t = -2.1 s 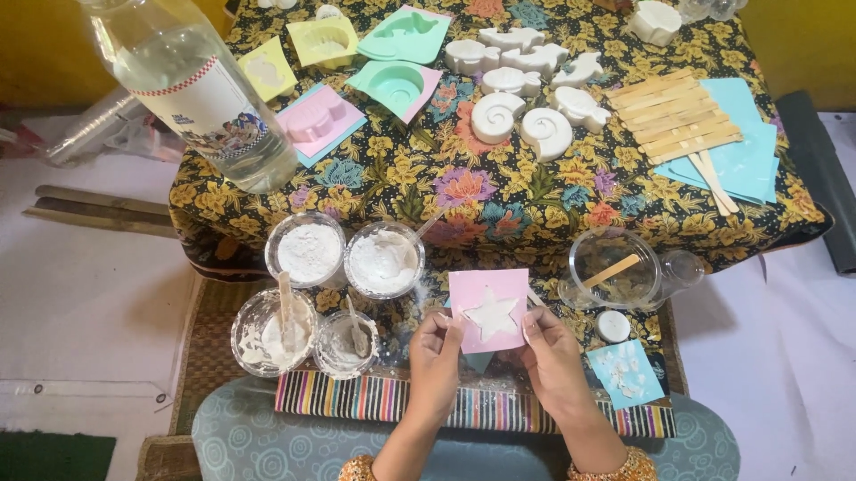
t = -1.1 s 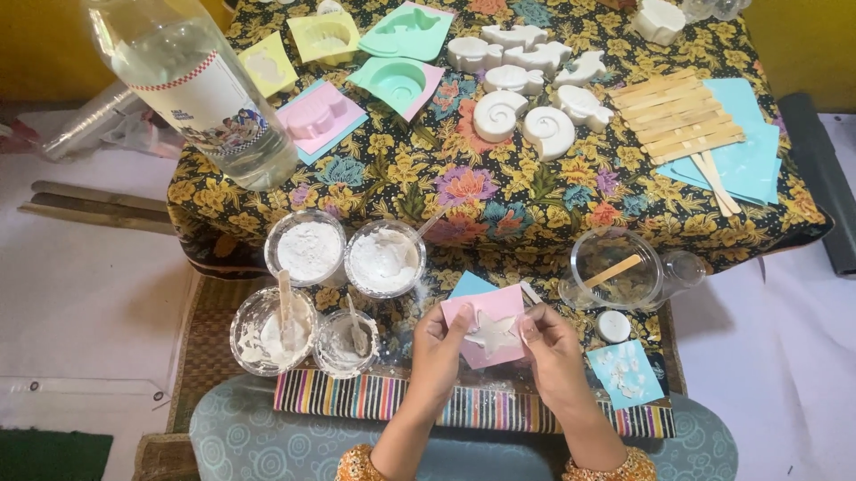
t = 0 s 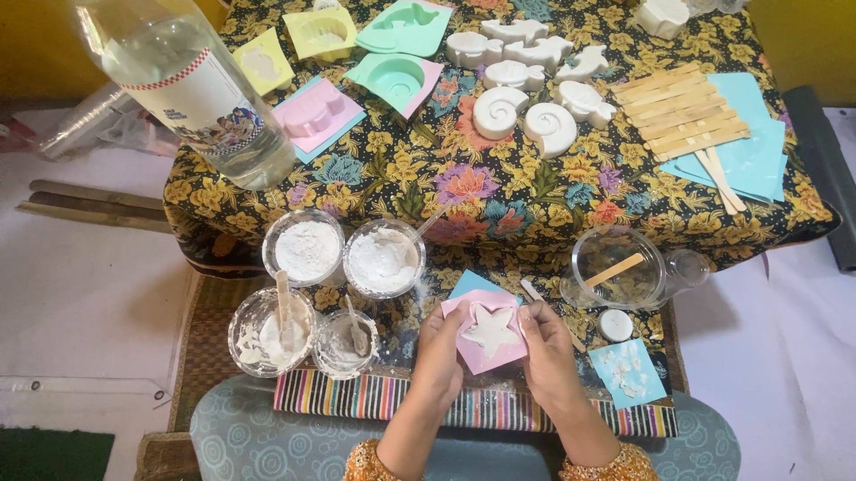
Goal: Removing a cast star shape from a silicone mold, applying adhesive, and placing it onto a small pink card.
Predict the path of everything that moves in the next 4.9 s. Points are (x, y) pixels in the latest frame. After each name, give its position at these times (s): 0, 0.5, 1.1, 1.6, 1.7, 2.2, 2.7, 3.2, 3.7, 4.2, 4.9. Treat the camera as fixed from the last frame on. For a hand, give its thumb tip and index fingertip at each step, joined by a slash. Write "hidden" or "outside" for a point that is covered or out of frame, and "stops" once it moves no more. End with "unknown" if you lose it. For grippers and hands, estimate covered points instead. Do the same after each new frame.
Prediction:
pink silicone star mold: (487, 330) (487, 329) (485, 317) (475, 314) (468, 310) (473, 302) (469, 309) (463, 316) (462, 312) (466, 313) (458, 297)
white plaster star: (490, 330) (491, 325) (487, 317) (500, 323) (502, 309) (524, 304) (521, 306) (534, 307) (530, 308) (519, 309) (502, 319)
left hand: (465, 305)/(470, 299) (466, 306)/(475, 303) (462, 310)/(472, 296) (453, 314)/(465, 301) (450, 309)/(461, 294) (458, 312)/(469, 307) (452, 325)/(460, 315) (440, 310)/(446, 292) (482, 323)/(454, 287) (477, 317)/(429, 279) (486, 329)/(489, 309)
right hand: (522, 314)/(517, 322) (518, 309)/(512, 317) (522, 311)/(524, 321) (520, 321)/(510, 314) (535, 309)/(530, 282) (517, 318)/(511, 306) (528, 315)/(518, 306) (538, 315)/(531, 287) (558, 308)/(527, 284) (540, 315)/(518, 297) (515, 331)/(508, 305)

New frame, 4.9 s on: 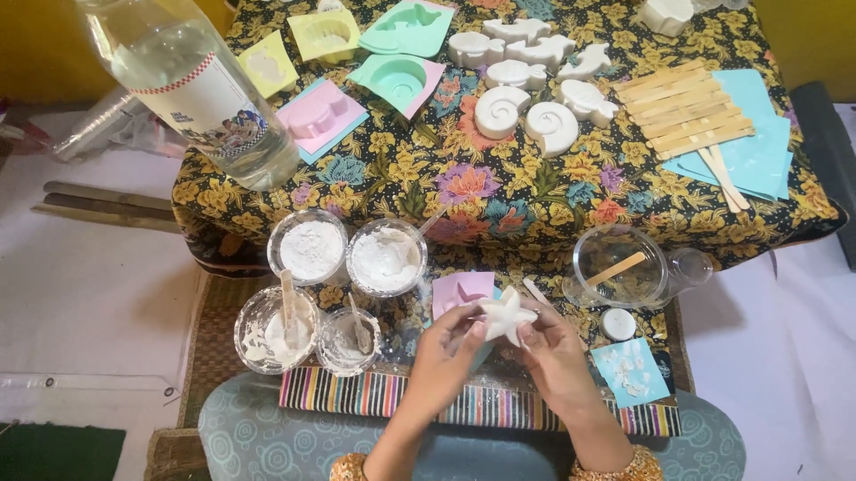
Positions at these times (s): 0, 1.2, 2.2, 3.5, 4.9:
white plaster star: (506, 317) (488, 312) (490, 305) (497, 342) (511, 364)
plaster-tipped wooden craft stick: (538, 294) (538, 294) (545, 307) (525, 333) (565, 328)
left hand: (489, 327)/(493, 307) (499, 321)/(500, 325) (475, 305)/(493, 301) (483, 328)/(504, 331) (501, 347)/(520, 335)
right hand: (519, 329)/(513, 303) (499, 333)/(506, 307) (553, 320)/(557, 321) (533, 351)/(534, 337) (533, 335)/(557, 361)

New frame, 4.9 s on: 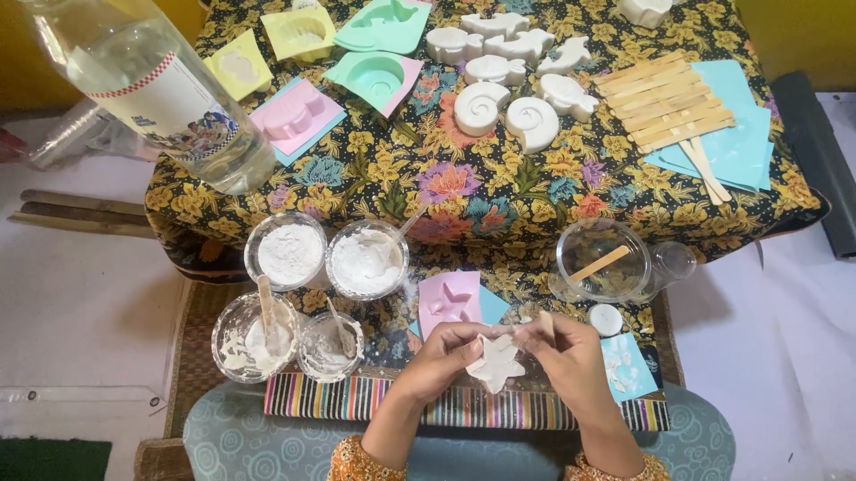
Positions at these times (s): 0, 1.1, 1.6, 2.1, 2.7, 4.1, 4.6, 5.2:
white plaster star: (496, 362) (488, 322) (460, 300) (462, 307) (461, 310) (468, 308) (477, 314) (475, 318)
plaster-tipped wooden craft stick: (543, 325) (525, 320) (501, 320) (502, 307) (491, 321) (489, 317) (504, 304) (496, 318)
left hand: (485, 345)/(505, 332) (499, 340)/(503, 318) (464, 308)/(468, 290) (469, 315)/(468, 294) (469, 317)/(471, 292) (470, 317)/(472, 298) (476, 325)/(473, 299) (480, 330)/(475, 301)
right hand: (517, 332)/(542, 357) (512, 325)/(518, 298) (510, 332)/(500, 322) (514, 325)/(516, 312) (500, 335)/(503, 324) (497, 338)/(500, 329) (509, 323)/(516, 320) (496, 335)/(503, 332)

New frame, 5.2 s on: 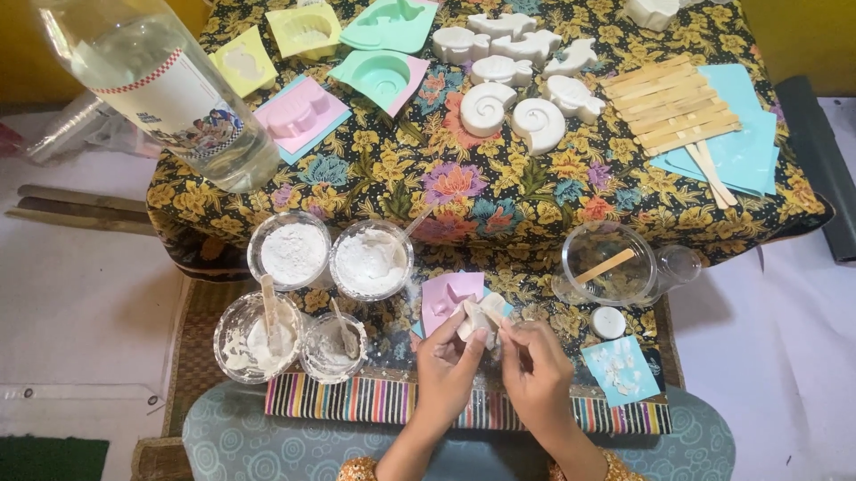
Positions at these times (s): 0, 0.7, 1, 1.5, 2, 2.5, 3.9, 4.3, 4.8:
white plaster star: (480, 319) (483, 316) (483, 320) (491, 317) (492, 333) (502, 336) (494, 322) stops
plaster-tipped wooden craft stick: (500, 319) (527, 335) (530, 315) (539, 317) (536, 329) (544, 323) (539, 321) (543, 316) (538, 323)
left hand: (485, 331)/(479, 302) (480, 327)/(475, 301) (489, 336)/(474, 310) (502, 326)/(483, 301) (485, 329)/(481, 317) (489, 339)/(492, 328) (489, 329)/(479, 311) (477, 308)/(483, 307) (497, 325)/(494, 306)
right hand: (501, 337)/(507, 334) (494, 340)/(518, 299) (516, 322)/(511, 302) (515, 326)/(510, 313) (510, 333)/(509, 321) (519, 325)/(512, 326) (515, 331)/(513, 292) (510, 325)/(505, 305) (508, 332)/(503, 310)

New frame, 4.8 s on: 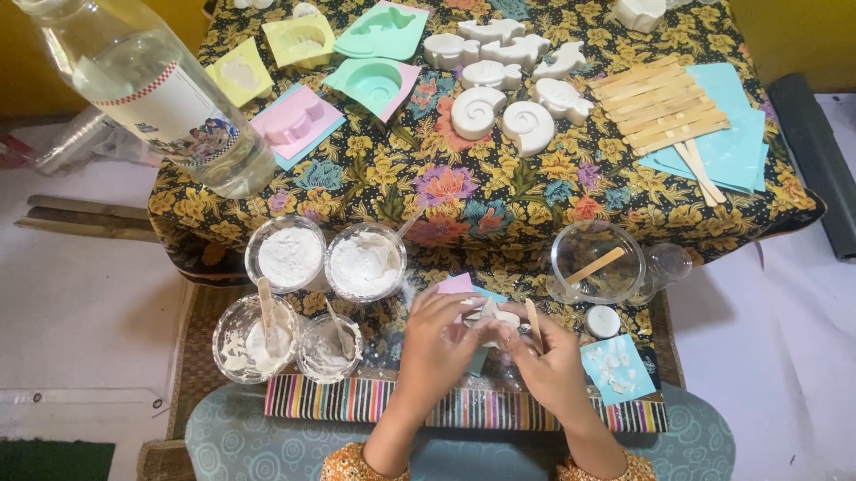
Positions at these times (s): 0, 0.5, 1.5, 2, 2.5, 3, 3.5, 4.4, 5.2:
white plaster star: (491, 318) (491, 323) (486, 334) (482, 306) (487, 318) (481, 318) (460, 327) (467, 339) (490, 325)
plaster-tipped wooden craft stick: (534, 322) (535, 320) (531, 319) (536, 322) (509, 311) (524, 297) (495, 337) (522, 315) (500, 331)
left hand: (491, 324)/(488, 306) (469, 317)/(470, 309) (473, 330)/(471, 324) (487, 326)/(489, 302) (492, 326)/(500, 314) (486, 328)/(489, 319) (464, 326)/(469, 304) (472, 338)/(479, 312) (490, 334)/(489, 308)
right hand: (503, 332)/(499, 309) (504, 329)/(500, 307) (498, 334)/(490, 317) (526, 326)/(513, 309) (517, 334)/(521, 323) (529, 316)/(533, 318) (509, 349)/(502, 333) (528, 325)/(534, 332) (504, 347)/(508, 343)

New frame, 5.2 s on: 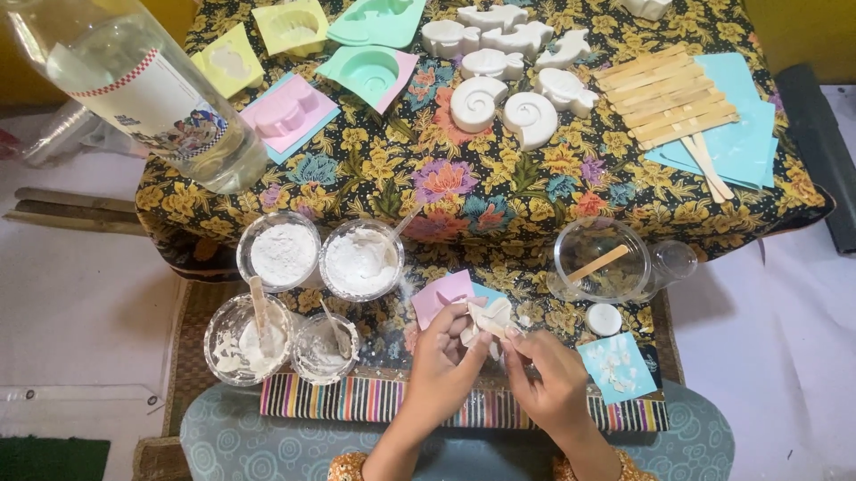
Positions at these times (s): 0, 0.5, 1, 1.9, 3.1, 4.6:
plaster-tipped wooden craft stick: (500, 330) (526, 310) (541, 323) (503, 333) stops
left hand: (490, 334)/(489, 307) (495, 336)/(488, 309) (501, 340)/(499, 315) (484, 332)/(476, 290) (485, 337)/(482, 324) (496, 339)/(496, 323)
right hand: (505, 347)/(509, 342) (533, 330)/(538, 330) (526, 340)/(536, 311) (515, 345)/(516, 336) (512, 349)/(514, 336) (511, 350)/(521, 349)

